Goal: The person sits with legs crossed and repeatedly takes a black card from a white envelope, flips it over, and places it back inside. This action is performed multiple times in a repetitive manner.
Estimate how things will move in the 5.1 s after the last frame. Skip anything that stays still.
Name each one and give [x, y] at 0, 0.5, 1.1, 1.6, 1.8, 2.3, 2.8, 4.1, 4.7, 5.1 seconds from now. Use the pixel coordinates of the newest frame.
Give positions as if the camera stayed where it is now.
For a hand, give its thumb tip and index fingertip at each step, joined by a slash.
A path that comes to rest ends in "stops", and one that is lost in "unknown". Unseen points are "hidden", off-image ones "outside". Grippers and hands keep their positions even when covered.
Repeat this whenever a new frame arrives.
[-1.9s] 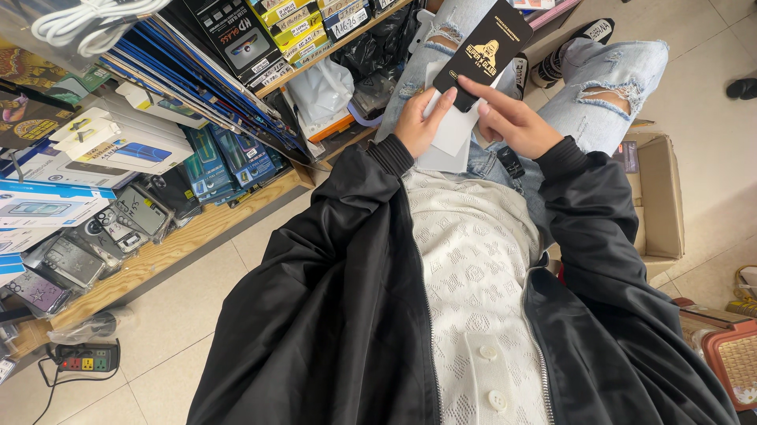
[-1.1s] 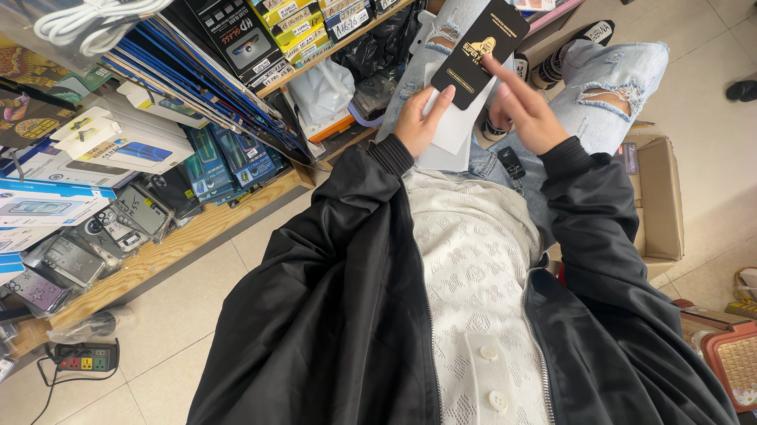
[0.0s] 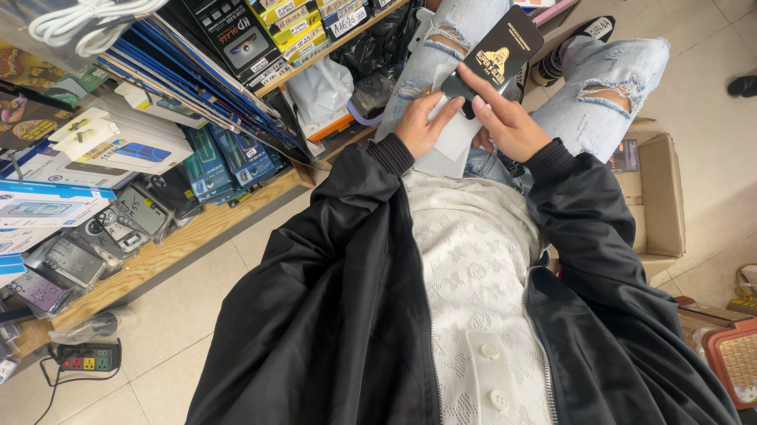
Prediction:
black card with gold logo: [493, 61] [496, 60] [500, 67] [502, 64] [506, 65] [506, 67] [500, 70] [494, 54] [499, 65] [483, 88]
stack of white envelopes: [438, 142] [438, 141] [438, 141] [439, 141] [439, 141] [438, 140] [439, 140] [441, 135] [440, 133] [440, 124]
left hand: [459, 101]/[436, 118] [460, 98]/[452, 117] [462, 106]/[443, 121] [463, 106]/[435, 119] [463, 107]/[459, 116] [464, 107]/[462, 117] [464, 107]/[439, 122] [456, 97]/[434, 116] [464, 103]/[474, 94] [448, 89]/[458, 106]
right hand: [476, 102]/[460, 69] [489, 95]/[451, 91] [536, 57]/[528, 24] [482, 105]/[462, 78] [485, 112]/[456, 94] [506, 92]/[489, 58] [544, 58]/[544, 17] [547, 51]/[555, 17] [514, 74]/[500, 72] [495, 91]/[489, 102]

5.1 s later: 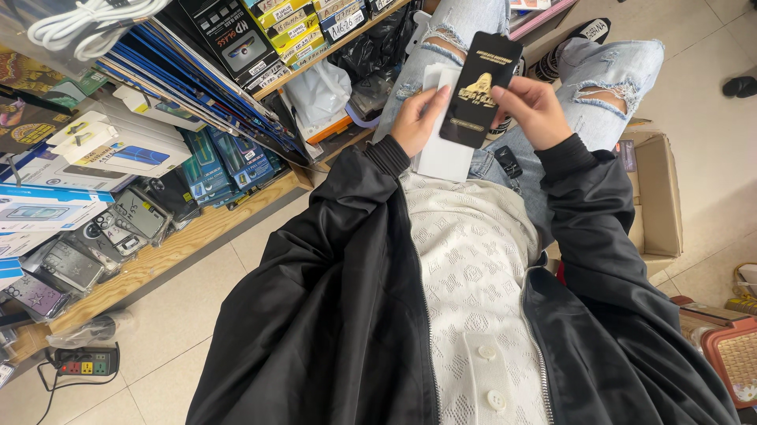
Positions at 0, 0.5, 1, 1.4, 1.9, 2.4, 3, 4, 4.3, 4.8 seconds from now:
black card with gold logo: [480, 90] [564, 30] [548, 38] [533, 47] [510, 64] [498, 75] [487, 84] [478, 90] [488, 77] [471, 103]
white translucent envelope: [447, 137] [459, 130] [460, 130] [462, 131] [463, 132] [462, 132] [460, 132] [461, 127] [469, 114] [466, 113]
left hand: [445, 91]/[455, 108] [462, 107]/[449, 117] [463, 108]/[451, 117] [459, 102]/[449, 113] [460, 102]/[454, 111] [460, 101]/[451, 111] [456, 100]/[448, 111] [455, 98]/[455, 109] stops
right hand: [492, 93]/[486, 103] [573, 46]/[561, 49] [558, 53]/[545, 53] [545, 55]/[535, 58] [526, 66]/[518, 74] [520, 69]/[549, 17] [505, 78]/[521, 33] [484, 101]/[509, 42] [497, 89]/[527, 36] [493, 87]/[508, 43]

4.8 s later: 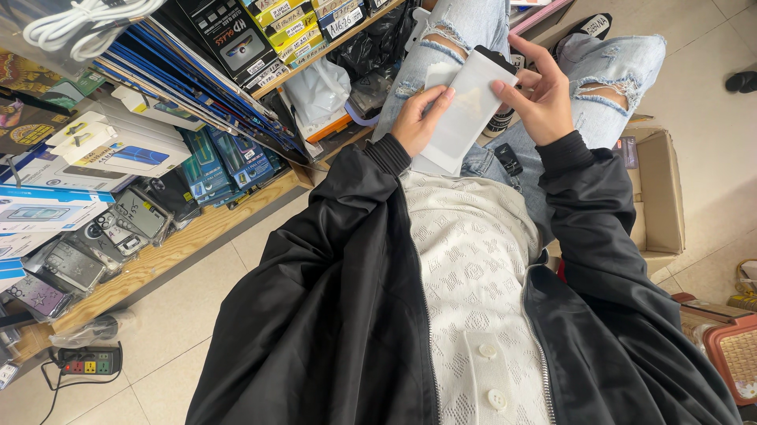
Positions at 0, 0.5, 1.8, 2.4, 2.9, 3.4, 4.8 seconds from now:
white translucent envelope: [466, 111] [465, 114] [667, 90] [610, 225] hidden hidden hidden
white translucent envelope: hidden hidden [448, 123] [451, 123] [450, 123] [447, 122] [461, 109]
left hand: [451, 93]/[444, 112] [452, 94]/[442, 114] [458, 99]/[466, 106] [461, 98]/[468, 106] [459, 99]/[467, 103] [458, 101]/[463, 101] [466, 110]/[453, 64]
right hand: [493, 84]/[509, 39] [494, 84]/[494, 72] [681, 82]/[687, 79] [612, 223]/[613, 226] [592, 208]/[592, 215] [557, 46]/[559, 46] [490, 61]/[495, 65]

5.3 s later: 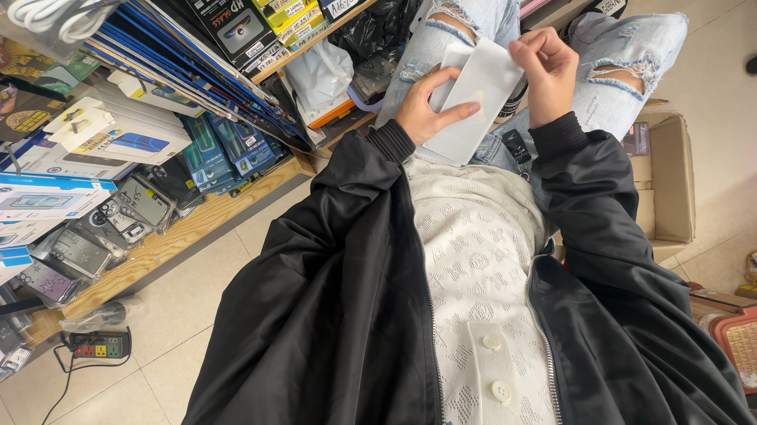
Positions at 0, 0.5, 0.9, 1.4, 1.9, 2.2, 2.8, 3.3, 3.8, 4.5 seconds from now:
black card with gold logo: hidden hidden [494, 78] [518, 55] [595, 16] [579, 21] [500, 45] [479, 24] [486, 26] [486, 27]
white translucent envelope: [472, 102] [468, 105] [478, 102] [480, 100] [480, 91] [474, 91] [465, 112] [451, 96] [454, 100] [452, 102]
left hand: [476, 104]/[468, 86] [476, 106]/[469, 87] [478, 108]/[479, 92] [476, 101]/[477, 92] [466, 88]/[472, 85] [464, 85]/[471, 81] [459, 79]/[438, 100] [445, 66]/[446, 84] [449, 71]/[444, 90] [449, 71]/[452, 84]
right hand: [513, 44]/[526, 65] [499, 59]/[503, 69] [537, 26]/[535, 44] [547, 21]/[546, 53] [658, 5]/[622, 44] [643, 5]/[608, 56] [562, 19]/[554, 1] [488, 68]/[476, 31] [499, 60]/[488, 22] [482, 74]/[471, 33]

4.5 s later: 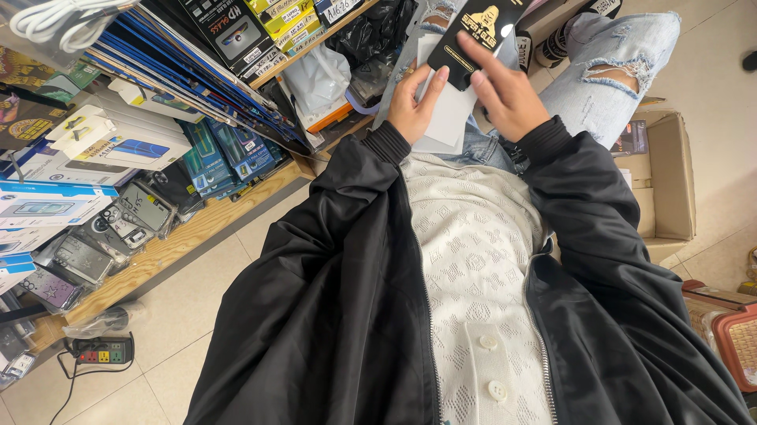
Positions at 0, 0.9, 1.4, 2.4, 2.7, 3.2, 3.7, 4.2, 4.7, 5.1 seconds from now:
black card with gold logo: [479, 29] [501, 53] [472, 26] [494, 44] [486, 38] [494, 45] [486, 38] [491, 45] [492, 41] [491, 39]
white translucent envelope: [447, 104] [458, 114] [443, 100] [456, 113] stops
left hand: [444, 73]/[447, 86] [458, 87]/[464, 95] [438, 70]/[437, 85] [452, 81]/[455, 93] [446, 76]/[456, 79] [452, 81]/[446, 99] [448, 77]/[449, 90] [452, 80]/[455, 92] [451, 80]/[446, 95] [448, 79]/[444, 95]
right hand: [476, 75]/[465, 36] [527, 39]/[525, 2] [465, 88]/[443, 59] [501, 54]/[495, 15] [467, 86]/[446, 53] [515, 48]/[510, 8] [485, 73]/[465, 45] [530, 37]/outside [474, 77]/[453, 49] [471, 84]/[445, 67]

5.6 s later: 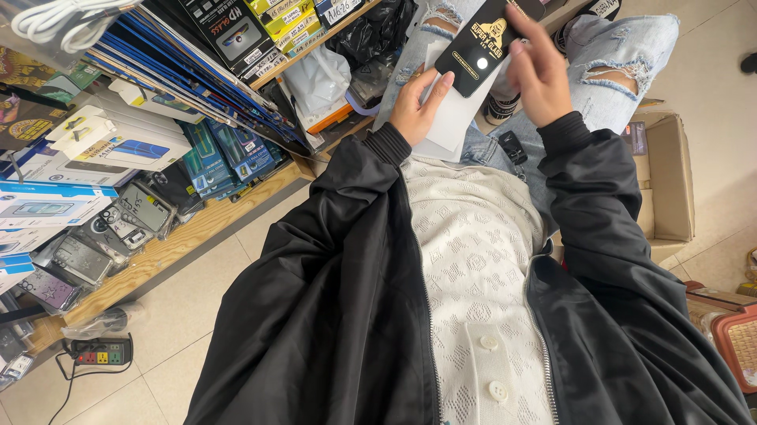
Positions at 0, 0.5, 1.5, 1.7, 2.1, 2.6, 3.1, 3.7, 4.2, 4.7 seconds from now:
black card with gold logo: [487, 39] [489, 37] [547, 14] [533, 15] [516, 25] [534, 18] [542, 15] [519, 22] [542, 18] [521, 24]
left hand: [449, 78]/[438, 98] [448, 78]/[434, 99] [455, 83]/[460, 84] [457, 85]/[446, 99] [457, 85]/[458, 94] [456, 85]/[465, 84] [461, 92]/[453, 98] [456, 85]/[461, 89] [459, 88]/[449, 98] [454, 82]/[459, 82]
right hand: [516, 45]/[511, 9] [533, 31]/[528, 36] [570, 15]/[565, 31] [554, 21]/[554, 38] [538, 29]/[535, 39] [552, 22]/[551, 34] [562, 19]/[559, 25] [538, 30]/[537, 37] [563, 22]/[560, 26] [545, 27]/[552, 45]

